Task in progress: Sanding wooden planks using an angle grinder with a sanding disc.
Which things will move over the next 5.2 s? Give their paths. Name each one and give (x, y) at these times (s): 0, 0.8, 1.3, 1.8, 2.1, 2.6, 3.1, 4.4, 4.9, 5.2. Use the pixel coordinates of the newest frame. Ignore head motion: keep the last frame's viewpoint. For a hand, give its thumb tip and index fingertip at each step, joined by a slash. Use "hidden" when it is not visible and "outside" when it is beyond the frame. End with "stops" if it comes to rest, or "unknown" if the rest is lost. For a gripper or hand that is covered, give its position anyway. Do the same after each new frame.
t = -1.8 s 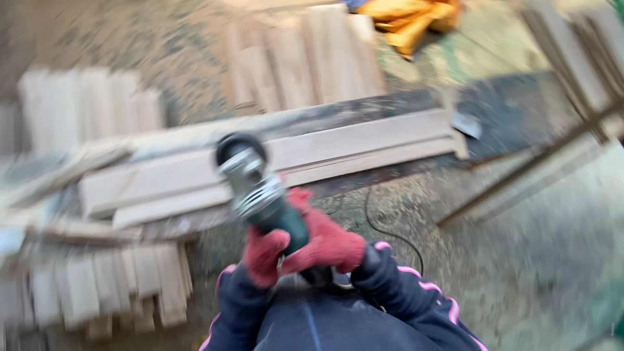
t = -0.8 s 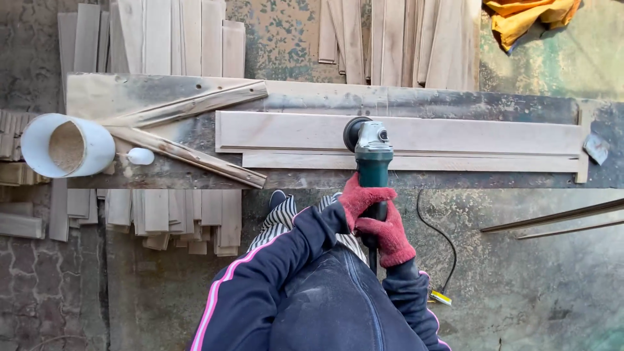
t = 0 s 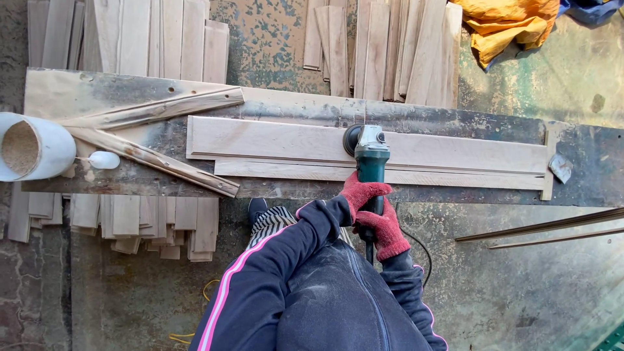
teal angle grinder with sanding disc: (371, 169) (323, 157) (279, 153) (254, 152) (276, 152) (343, 153) (347, 152) (286, 165) (296, 172) (321, 171)
left hand: (388, 190)/(371, 175) (345, 171)/(331, 162) (303, 162)/(292, 157) (278, 154)/(270, 153) (300, 156)/(292, 155) (361, 166)/(349, 159) (366, 168)/(352, 159) (301, 165)/(305, 179) (308, 179)/(304, 179) (317, 207)/(333, 182)
right hand: (357, 216)/(367, 203) (318, 211)/(328, 193) (279, 208)/(289, 189) (258, 207)/(265, 184) (274, 207)/(284, 187) (335, 204)/(345, 191) (342, 195)/(349, 188) (281, 212)/(290, 201) (295, 219)/(308, 197) (312, 213)/(325, 194)

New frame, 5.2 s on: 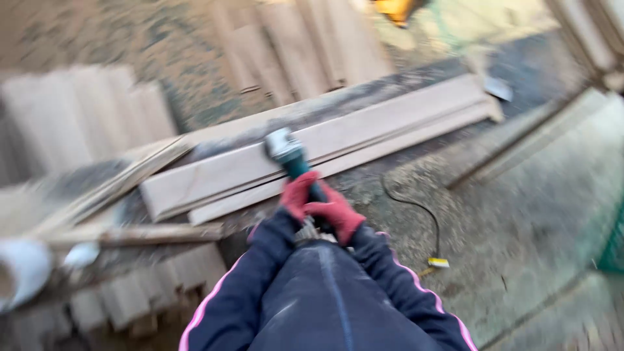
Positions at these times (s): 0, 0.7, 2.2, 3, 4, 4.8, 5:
teal angle grinder with sanding disc: (296, 167) (200, 194) (207, 198) (216, 190) (233, 179) (232, 182) (207, 190)
left hand: (308, 202)/(313, 172) (228, 184)/(224, 185) (229, 184)/(229, 186) (237, 176)/(235, 179) (256, 170)/(251, 170) (253, 175)/(248, 175) (227, 180)/(223, 180)
right hand: (303, 209)/(308, 186) (209, 243)/(220, 222) (229, 240)/(237, 221) (233, 235)/(242, 216) (248, 226)/(258, 211) (247, 229)/(258, 214) (226, 233)/(238, 218)

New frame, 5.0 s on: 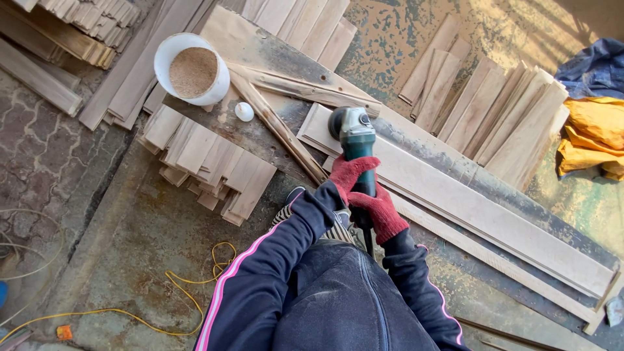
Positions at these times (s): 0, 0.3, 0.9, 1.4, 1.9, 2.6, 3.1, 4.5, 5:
teal angle grinder with sanding disc: (358, 152) (343, 144) (442, 203) (379, 167) (353, 151) (407, 180) (352, 156) (401, 192) (332, 165)
left hand: (375, 160)/(365, 155) (362, 150)/(350, 147) (453, 224)/(440, 209) (397, 179)/(386, 172) (368, 160)/(358, 155) (415, 194)/(409, 188) (368, 162)/(355, 159) (411, 209)/(400, 198) (350, 178)/(342, 173)
right hand: (346, 195)/(357, 193) (334, 189)/(345, 185) (413, 234)/(417, 234) (361, 208)/(370, 205) (342, 194)/(351, 191) (388, 218)/(394, 215) (344, 200)/(355, 195) (381, 224)/(384, 228) (321, 198)/(327, 199)

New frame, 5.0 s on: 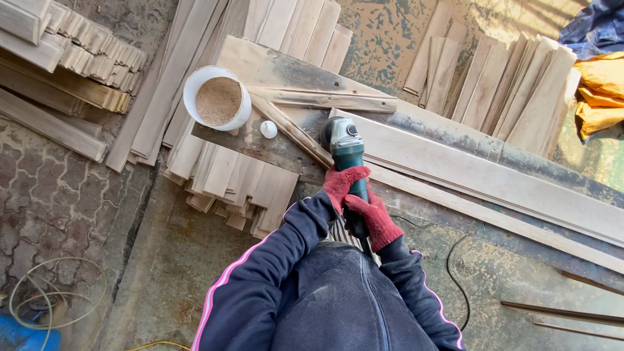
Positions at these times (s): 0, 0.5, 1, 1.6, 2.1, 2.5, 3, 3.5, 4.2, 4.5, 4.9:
teal angle grinder with sanding disc: (349, 162) (392, 176) (345, 158) (453, 200) (406, 181) (366, 166) (429, 174) (428, 178) (370, 149) (346, 149) (389, 158)
left hand: (369, 172)/(360, 167) (409, 190)/(398, 183) (364, 166)/(351, 163) (460, 218)/(444, 201) (418, 192)/(407, 186) (383, 177)/(372, 171) (449, 190)/(433, 177) (438, 194)/(430, 185) (387, 157)/(375, 152) (365, 154)/(351, 151) (406, 169)/(395, 163)
right hand: (346, 196)/(351, 196) (380, 211)/(383, 213) (346, 199)/(352, 196) (435, 226)/(433, 229) (394, 218)/(398, 218) (368, 206)/(372, 205) (416, 202)/(415, 207) (415, 209)/(414, 214) (360, 187)/(365, 189) (342, 185)/(347, 187) (379, 191)/(379, 194)

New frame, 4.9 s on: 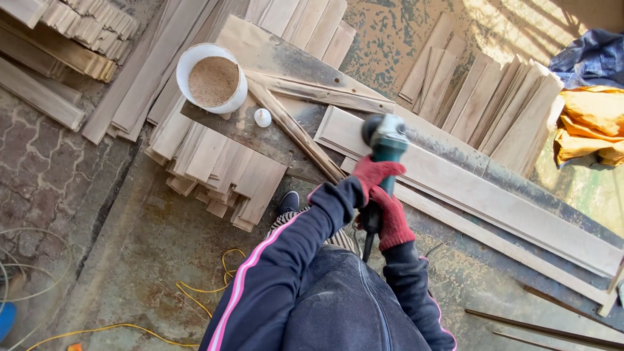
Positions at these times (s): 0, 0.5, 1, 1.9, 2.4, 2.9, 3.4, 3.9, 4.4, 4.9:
teal angle grinder with sanding disc: (385, 158) (381, 154) (358, 145) (389, 154) (409, 169) (376, 161) (377, 164) (448, 197) (369, 170) (357, 170)
left hand: (401, 170)/(390, 163) (385, 159)/(389, 160) (376, 156)/(363, 151) (406, 162)/(390, 155) (431, 185)/(412, 172) (392, 174)/(381, 166) (388, 176)/(384, 172) (462, 217)/(445, 201) (386, 182)/(373, 174) (374, 181)/(358, 173)
right hand: (373, 189)/(373, 193) (362, 187)/(365, 190) (346, 185)/(351, 185) (384, 188)/(385, 194) (392, 202)/(393, 207) (363, 196)/(367, 198) (368, 200)/(371, 202) (435, 224)/(434, 226) (358, 207)/(362, 207) (353, 209)/(357, 208)

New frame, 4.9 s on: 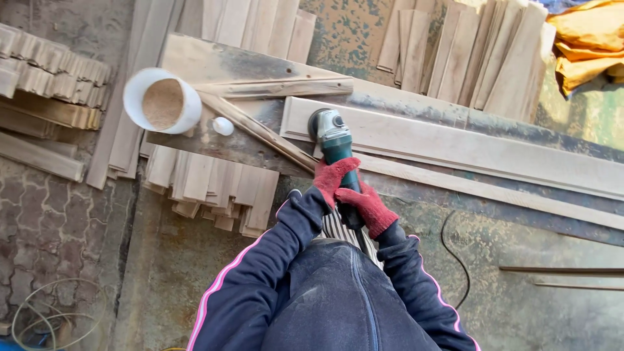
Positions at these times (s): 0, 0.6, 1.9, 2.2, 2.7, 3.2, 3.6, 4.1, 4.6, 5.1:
teal angle grinder with sanding disc: (338, 153) (448, 172) (358, 143) (444, 153) (532, 169) (477, 158) (472, 153) (425, 149) (462, 158) (396, 140)
left hand: (358, 161)/(344, 156) (466, 187)/(442, 173) (375, 151)/(360, 148) (453, 165)/(441, 156) (549, 188)/(514, 175) (465, 155)/(465, 165) (478, 165)/(455, 157) (437, 157)/(418, 151) (483, 172)/(458, 163) (384, 143)/(404, 149)
right hand: (337, 192)/(344, 191) (438, 207)/(441, 210) (362, 185)/(368, 181) (442, 188)/(444, 189) (527, 197)/(524, 200) (489, 193)/(487, 192) (480, 187)/(478, 186) (424, 186)/(425, 185) (453, 193)/(454, 196) (399, 178)/(401, 177)

